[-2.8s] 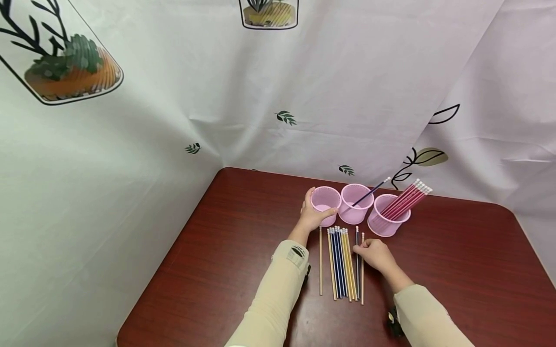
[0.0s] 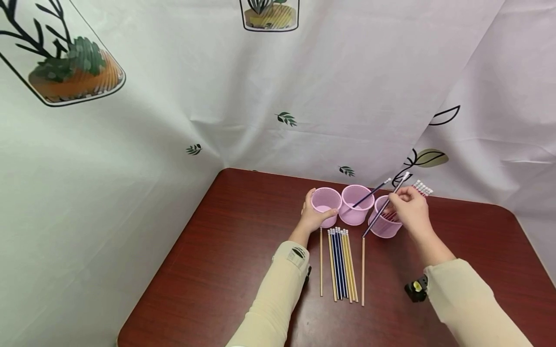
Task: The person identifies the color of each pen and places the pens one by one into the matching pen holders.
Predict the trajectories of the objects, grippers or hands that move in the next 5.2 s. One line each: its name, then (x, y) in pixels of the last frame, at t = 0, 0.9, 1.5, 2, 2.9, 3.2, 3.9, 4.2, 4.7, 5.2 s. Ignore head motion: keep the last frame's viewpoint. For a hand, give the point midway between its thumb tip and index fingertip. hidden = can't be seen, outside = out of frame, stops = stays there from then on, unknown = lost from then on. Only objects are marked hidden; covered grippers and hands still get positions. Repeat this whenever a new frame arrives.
dark blue pencil: (385, 205) (382, 193) (369, 201) (369, 201) (369, 196) stops
right hand: (393, 196) (394, 189) (377, 199) (381, 198) (354, 229) (342, 253) (343, 253) stops

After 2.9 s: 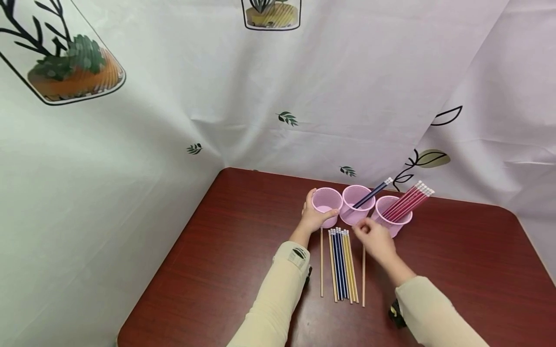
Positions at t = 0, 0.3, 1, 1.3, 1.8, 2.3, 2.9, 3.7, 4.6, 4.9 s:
dark blue pencil: (345, 264) (345, 264) (345, 264) (345, 263) (347, 263) (347, 263) (347, 261) (354, 246) (364, 223) (366, 217)
right hand: (355, 229) (343, 253) (344, 254) (344, 255) (346, 257) (345, 258) (345, 254) (354, 239) (363, 215) (367, 210)

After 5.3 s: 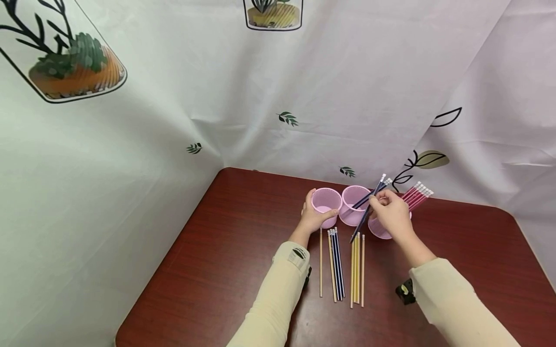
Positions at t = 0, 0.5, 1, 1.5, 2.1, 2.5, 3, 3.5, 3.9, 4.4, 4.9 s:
dark blue pencil: (367, 209) (387, 187) (383, 193) (372, 198) (372, 197) (372, 197) hidden hidden hidden hidden hidden
dark blue pencil: (340, 263) (340, 263) (340, 263) (340, 263) (340, 263) (340, 263) (340, 263) (344, 262) (343, 262) (343, 260) (346, 253)
right hand: (372, 201) (393, 180) (393, 186) (383, 196) (385, 197) (366, 209) (340, 250) (342, 252) (341, 252) (342, 248) (345, 242)

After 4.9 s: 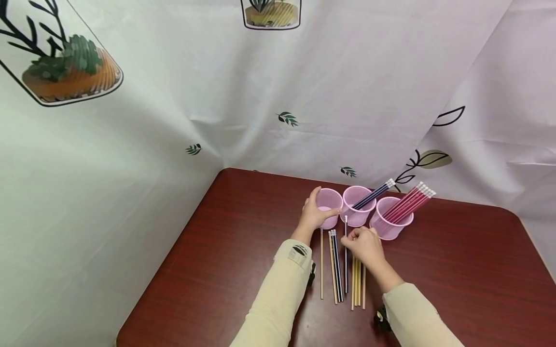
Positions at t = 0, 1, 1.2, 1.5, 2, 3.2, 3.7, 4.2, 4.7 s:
dark blue pencil: (347, 254) (361, 228) (366, 221) (369, 210) (376, 191) (374, 197) stops
right hand: (346, 244) (361, 217) (366, 208) (370, 199) (381, 180) (385, 191) (387, 196) (387, 195) (351, 222)

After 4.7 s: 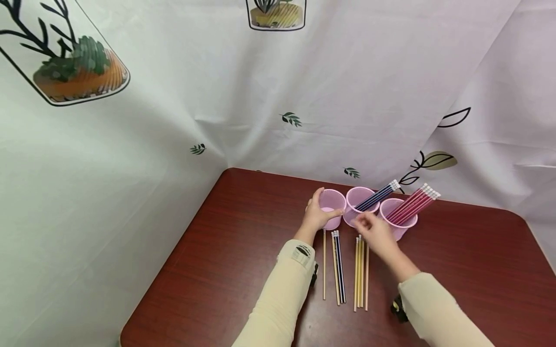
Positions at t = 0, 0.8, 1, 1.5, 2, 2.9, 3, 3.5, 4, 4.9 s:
dark blue pencil: (341, 267) (341, 267) (342, 267) (343, 267) (342, 267) (348, 256) (350, 254) (356, 248) (362, 227) (381, 191)
right hand: (354, 223) (339, 255) (341, 256) (341, 258) (341, 257) (348, 246) (350, 244) (351, 237) (362, 214) (388, 177)

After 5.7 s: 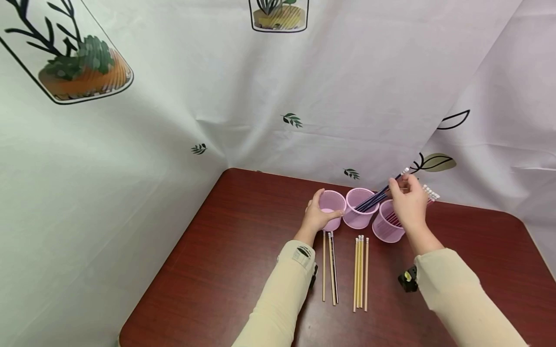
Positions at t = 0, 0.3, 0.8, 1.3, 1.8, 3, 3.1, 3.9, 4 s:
dark blue pencil: (334, 268) (334, 268) (334, 268) (334, 268) (334, 268) (337, 267) (337, 267) (343, 257) (344, 255)
right hand: (394, 182) (389, 194) (390, 201) (389, 203) (352, 221) (337, 257) (336, 257) (342, 246) (344, 243)

